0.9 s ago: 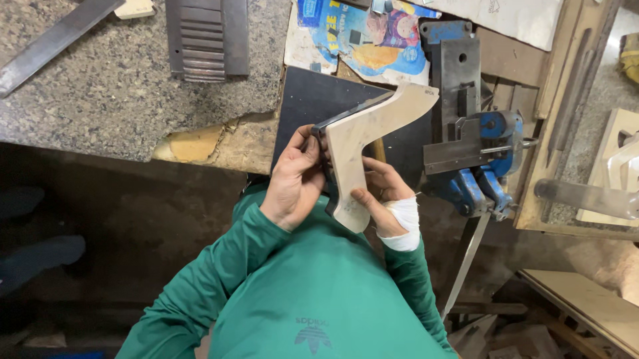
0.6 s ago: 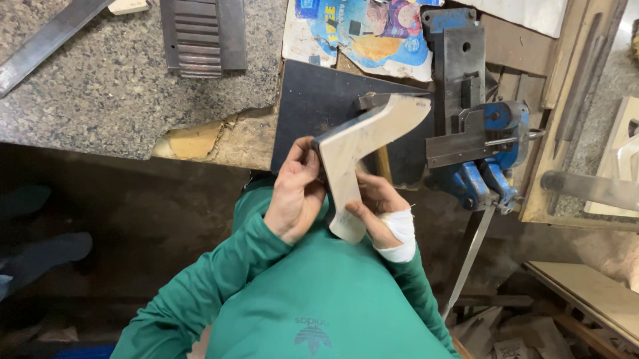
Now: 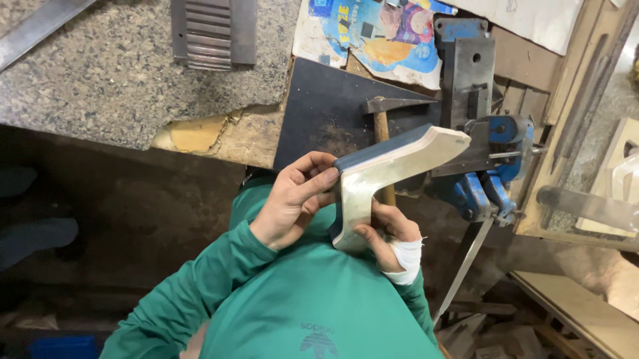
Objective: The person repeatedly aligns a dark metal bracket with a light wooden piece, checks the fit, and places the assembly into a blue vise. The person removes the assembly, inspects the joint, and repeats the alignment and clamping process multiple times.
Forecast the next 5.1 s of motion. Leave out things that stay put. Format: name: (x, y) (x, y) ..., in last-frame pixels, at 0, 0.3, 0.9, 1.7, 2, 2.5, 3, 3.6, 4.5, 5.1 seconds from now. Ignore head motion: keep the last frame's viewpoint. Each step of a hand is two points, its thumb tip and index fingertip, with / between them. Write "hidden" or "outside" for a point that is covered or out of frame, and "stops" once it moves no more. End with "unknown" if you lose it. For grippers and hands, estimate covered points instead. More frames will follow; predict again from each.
light wooden angled piece: (361, 182) (358, 177) (350, 164) (314, 110) stops
dark bent metal bracket: (342, 164) (338, 159) (332, 148) (267, 128) (319, 148) (428, 238) (449, 249) (451, 249) (461, 248) (275, 116)
wooden-handled hammer: (382, 138) (382, 138) (382, 138) (371, 137) (390, 157) (526, 304) (535, 346) (543, 334) (540, 328) (411, 210)
left hand: (328, 173)/(336, 165) (329, 170)/(335, 164) (321, 164)/(327, 152) (264, 148)/(265, 132) (308, 164)/(315, 154) (409, 239)/(417, 238) (441, 243)/(441, 236) (435, 241)/(435, 232) (447, 244)/(452, 240) (271, 147)/(275, 119)
right hand: (358, 229)/(369, 204) (353, 226)/(365, 201) (347, 216)/(360, 184) (374, 171)/(393, 151) (373, 193)/(377, 174) (417, 286)/(434, 280) (431, 316)/(458, 316) (442, 298)/(454, 300) (432, 305)/(460, 303) (368, 211)/(384, 183)

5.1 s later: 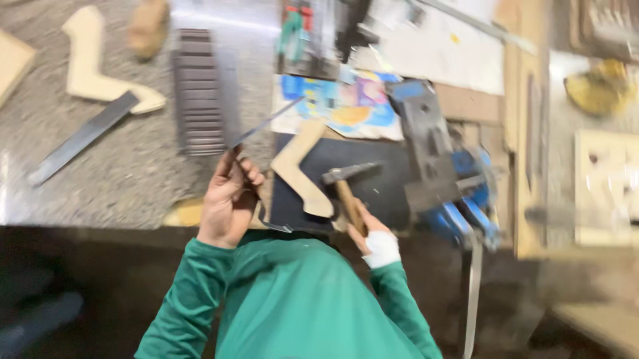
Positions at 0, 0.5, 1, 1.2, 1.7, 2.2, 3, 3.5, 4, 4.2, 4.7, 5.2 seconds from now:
light wooden angled piece: (286, 166) (305, 162) (296, 145) (303, 160) (316, 193) (321, 195) (324, 189) (334, 205) (332, 210) (329, 211) (329, 202) (347, 179)
dark bent metal bracket: (238, 146) (217, 133) (265, 146) (282, 158) (297, 182) (301, 180) (299, 175) (316, 182) (317, 184) (315, 184) (315, 180) (309, 167)
wooden-handled hammer: (347, 199) (312, 161) stops
left hand: (236, 170)/(239, 149) (218, 158)/(222, 136) (265, 165)/(272, 150) (280, 177)/(285, 159) (287, 201)/(299, 185) (293, 198)/(306, 181) (297, 196)/(296, 161) (297, 212)/(306, 179) (296, 209)/(307, 181) (300, 207)/(307, 181) (303, 199)/(312, 177) (303, 179)/(306, 161)
right hand: (347, 233)/(358, 204) (317, 193)/(331, 179) (313, 199)/(322, 166) (315, 215)/(325, 181) (323, 251)/(332, 219) (331, 252)/(341, 219) (329, 248)/(342, 215) (334, 260)/(347, 234) (333, 261)/(348, 241) (330, 262)/(344, 239) (330, 259)/(343, 230) (342, 228)/(348, 205)

